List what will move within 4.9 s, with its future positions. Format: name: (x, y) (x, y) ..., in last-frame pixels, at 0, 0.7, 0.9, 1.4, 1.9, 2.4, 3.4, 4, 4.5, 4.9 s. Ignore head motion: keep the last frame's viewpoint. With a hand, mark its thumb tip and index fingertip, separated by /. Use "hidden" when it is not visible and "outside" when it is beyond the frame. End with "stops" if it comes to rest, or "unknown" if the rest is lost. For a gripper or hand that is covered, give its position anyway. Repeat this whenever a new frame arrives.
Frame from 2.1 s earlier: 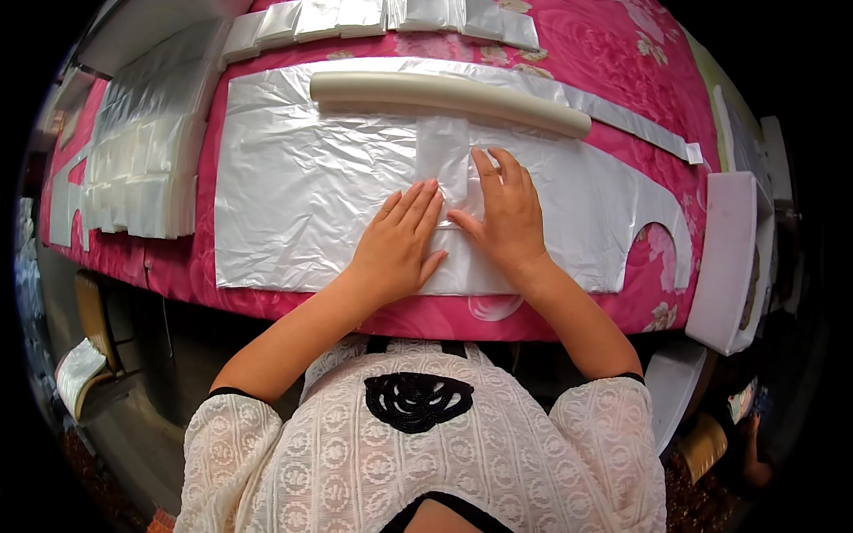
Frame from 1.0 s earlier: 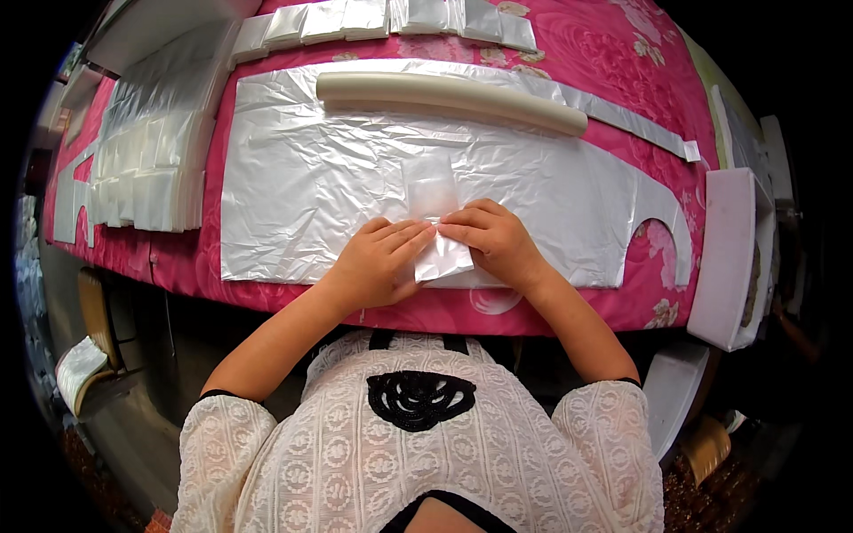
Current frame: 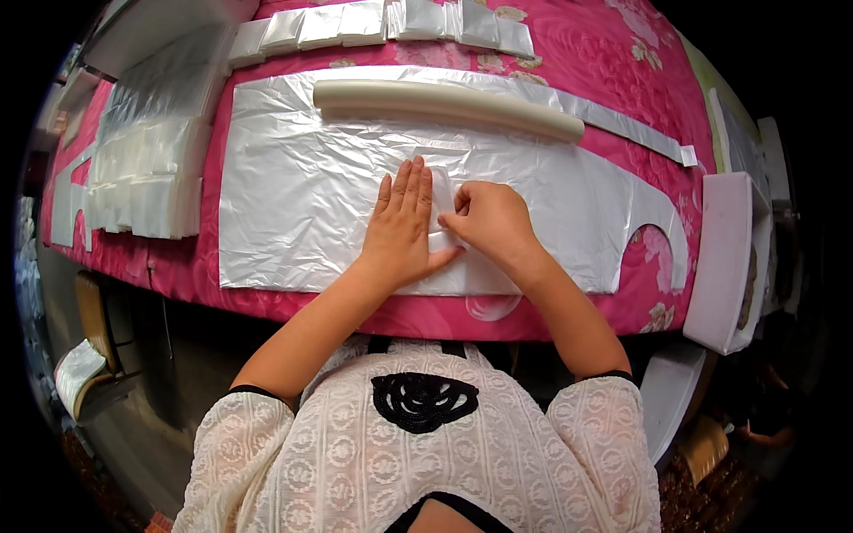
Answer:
white plastic pipe: (450, 100) (450, 100) (450, 100) (450, 100) (464, 136) (505, 200) (508, 204) (516, 210) (519, 211) (518, 204)
translucent plastic apron: (431, 203) (325, 344) (349, 321) (517, 40) (513, 34) stops
translucent plastic apron: (380, 167) (380, 167) (380, 167) (380, 167) (380, 167) (380, 167) (415, 201) (432, 192) (420, 184) (420, 181)
left hand: (457, 246)/(422, 166) (333, 334)/(342, 331) (340, 333)/(339, 315) (360, 312)/(365, 287) (393, 270)/(401, 224) (501, 259)/(513, 191) (297, 198)/(300, 201) (358, 178)/(376, 145) (483, 239)/(488, 189) (484, 241)/(486, 191)
right hand: (449, 217)/(460, 210) (315, 347)/(303, 302) (362, 316)/(361, 301) (527, 41)/(535, 47) (516, 210)/(525, 166) (653, 227)/(662, 213) (486, 320)/(520, 309) (497, 333)/(512, 335) (504, 257)/(525, 264) (567, 92)/(546, 91)

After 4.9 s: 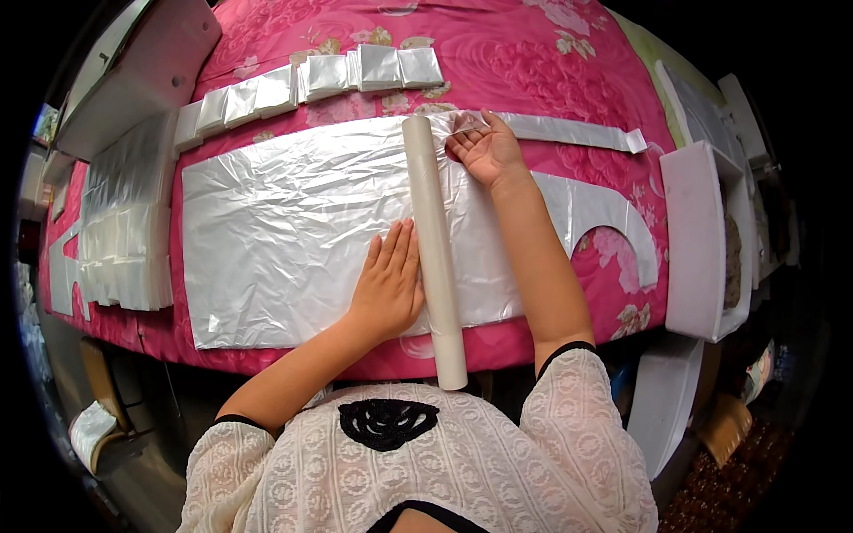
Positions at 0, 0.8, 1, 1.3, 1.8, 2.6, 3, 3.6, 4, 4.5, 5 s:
white plastic pipe: (433, 247) (433, 247) (433, 247) (445, 244) (247, 274) (208, 279) (262, 247) (304, 249) (325, 307) (322, 311) (340, 354)
translucent plastic apron: (349, 233) (320, 228) (308, 210) (317, 237) (236, 276) (203, 254) (250, 223) (302, 217) (329, 281) (337, 273) (425, 211)
left hand: (417, 280)/(411, 232) (435, 284)/(421, 230) (391, 336)/(385, 276) (288, 383)/(275, 334) (226, 394)/(224, 353) (228, 412)/(251, 372) (293, 377)/(302, 355) (288, 339)/(311, 333) (295, 388)/(318, 388) (287, 403)/(314, 397) (259, 424)/(263, 400)
right hand: (485, 109)/(465, 114) (206, 301)/(204, 252) (242, 314)/(213, 288) (465, 306)/(452, 253) (268, 342)/(239, 309) (172, 269)/(196, 241) (221, 255)/(239, 224) (264, 275)/(283, 250) (375, 156)/(375, 160) (375, 178)/(377, 181) (479, 114)/(478, 117)

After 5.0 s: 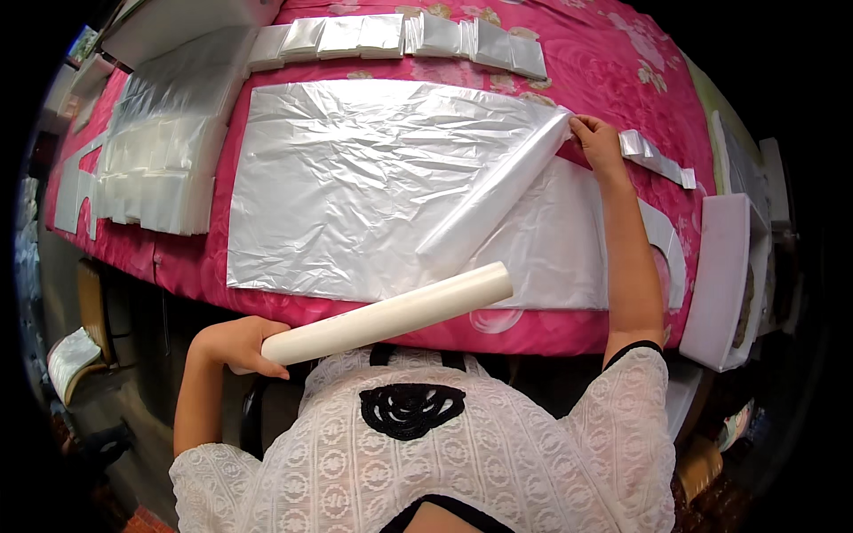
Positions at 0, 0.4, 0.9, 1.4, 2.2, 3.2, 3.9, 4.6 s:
white plastic pipe: (391, 317) (436, 254) (445, 238) (555, 177) (431, 116) (437, 119) stops
translucent plastic apron: (496, 193) (463, 199) (462, 193) (461, 199) (448, 211) (453, 229) (458, 182) (460, 186)
left hand: (286, 381)/(293, 354) (400, 283)/(418, 254) (437, 352)/(457, 290) (441, 353)/(463, 294) (448, 355)/(466, 303) (422, 290)/(445, 250) (460, 259)/(457, 198) (437, 235)/(453, 192)
right hand: (569, 117)/(565, 120) (504, 112)/(503, 114) (496, 130)/(501, 113) (562, 202)/(568, 167) (460, 124)/(436, 95) (468, 262)/(453, 244) (469, 209)/(473, 225) (483, 209)/(459, 181)

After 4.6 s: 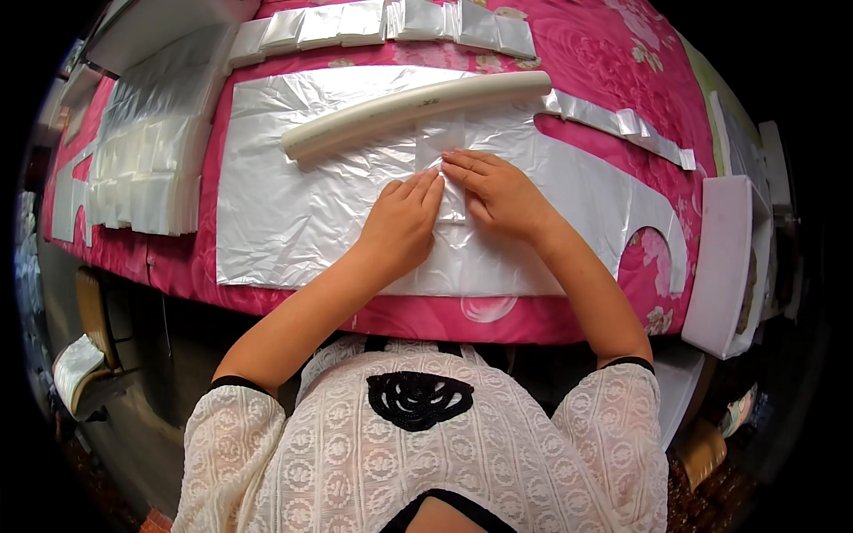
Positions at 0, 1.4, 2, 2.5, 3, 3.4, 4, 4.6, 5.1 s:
translucent plastic apron: (446, 171) (440, 205) (430, 207) (320, 334) (482, 57) (514, 43) (528, 50) (522, 47) (523, 39)
left hand: (424, 222)/(439, 177) (444, 234)/(436, 171) (437, 255)/(406, 183) (325, 325)/(337, 321) (343, 312)/(342, 288) (342, 311)/(347, 289) (346, 316)/(347, 292) (356, 319)/(356, 295) (359, 309)/(362, 282)
right hand: (471, 193)/(444, 166) (446, 203)/(460, 224) (443, 225)/(453, 193) (309, 328)/(297, 279) (498, 75)/(497, 73) (519, 51)/(533, 52) (528, 59)/(539, 64) (526, 53)/(537, 57) (479, 123)/(474, 86)

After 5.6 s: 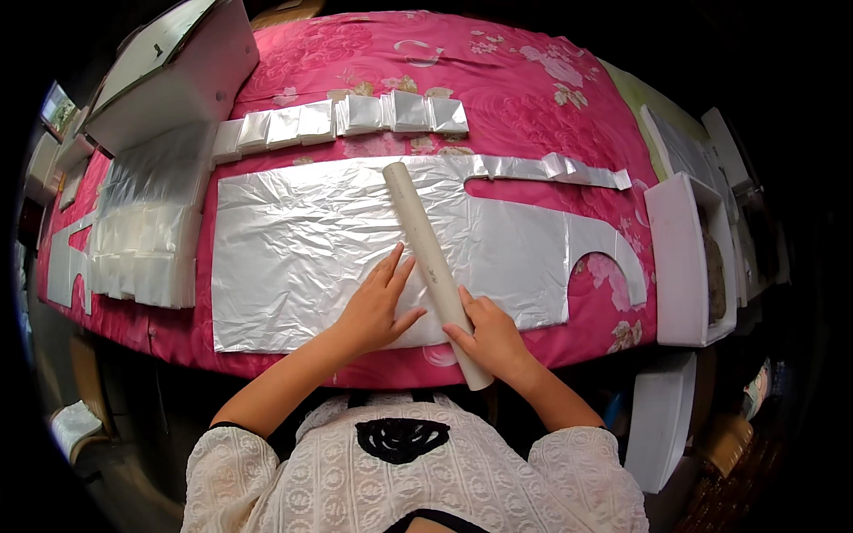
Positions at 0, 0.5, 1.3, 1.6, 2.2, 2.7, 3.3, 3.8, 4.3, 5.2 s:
white plastic pipe: (433, 269) (443, 275) (446, 274) (445, 273) (457, 271) stops
translucent plastic apron: (386, 243) (386, 243) (490, 267) (399, 277) (372, 282) (383, 282) (372, 274) (366, 266) (380, 264) (385, 253)
left hand: (417, 313)/(411, 259) (454, 300)/(444, 242) (470, 293)/(460, 241) (353, 278)/(358, 276) (307, 292)/(301, 282) (352, 279)/(340, 290) (285, 263)/(281, 268) (252, 259)/(252, 247) (440, 296)/(440, 250) (442, 303)/(436, 258)
right hand: (451, 326)/(459, 288) (559, 255)/(565, 230) (536, 270)/(548, 259) (428, 379)/(433, 341) (455, 368)/(485, 351) (424, 295)/(426, 299) (608, 289)/(612, 288) (461, 382)/(477, 375) (458, 384)/(479, 381) (558, 153)/(544, 144)

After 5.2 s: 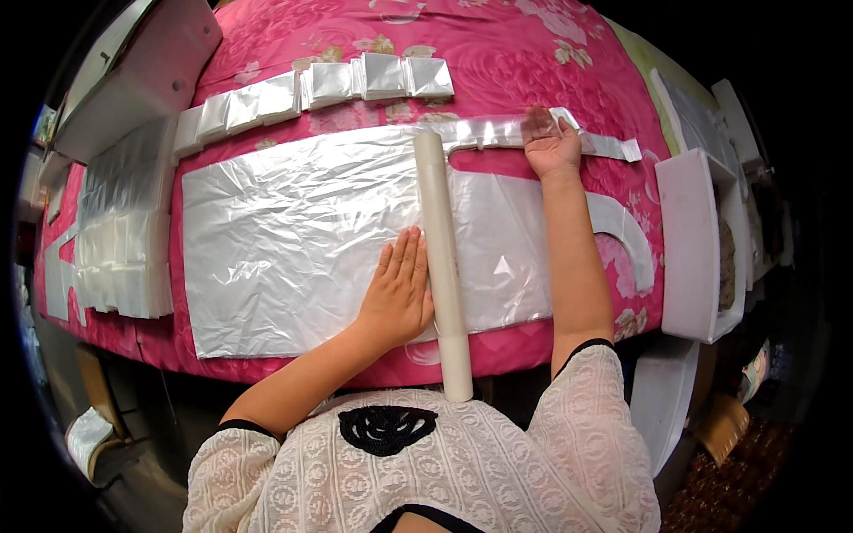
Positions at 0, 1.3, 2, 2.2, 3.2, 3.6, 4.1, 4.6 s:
white plastic pipe: (443, 261) (453, 261) (285, 271) (258, 279) (274, 253) (299, 225) (300, 260) (323, 318)
translucent plastic apron: (360, 240) (339, 237) (263, 267) (241, 265) (249, 229) (287, 206) (292, 230) (332, 286)
left hand: (427, 291)/(419, 241) (440, 297)/(423, 238) (236, 383)/(228, 347) (250, 389)/(229, 357) (298, 383)/(305, 356) (316, 355)/(313, 337) (304, 398)/(324, 368) (298, 384)/(312, 391)
right hand: (560, 117)/(543, 106) (457, 298)/(445, 253) (284, 303)/(257, 274) (228, 307)/(212, 287) (221, 256)/(238, 217) (248, 262)/(258, 218) (263, 260)/(280, 226) (368, 171)/(378, 160)

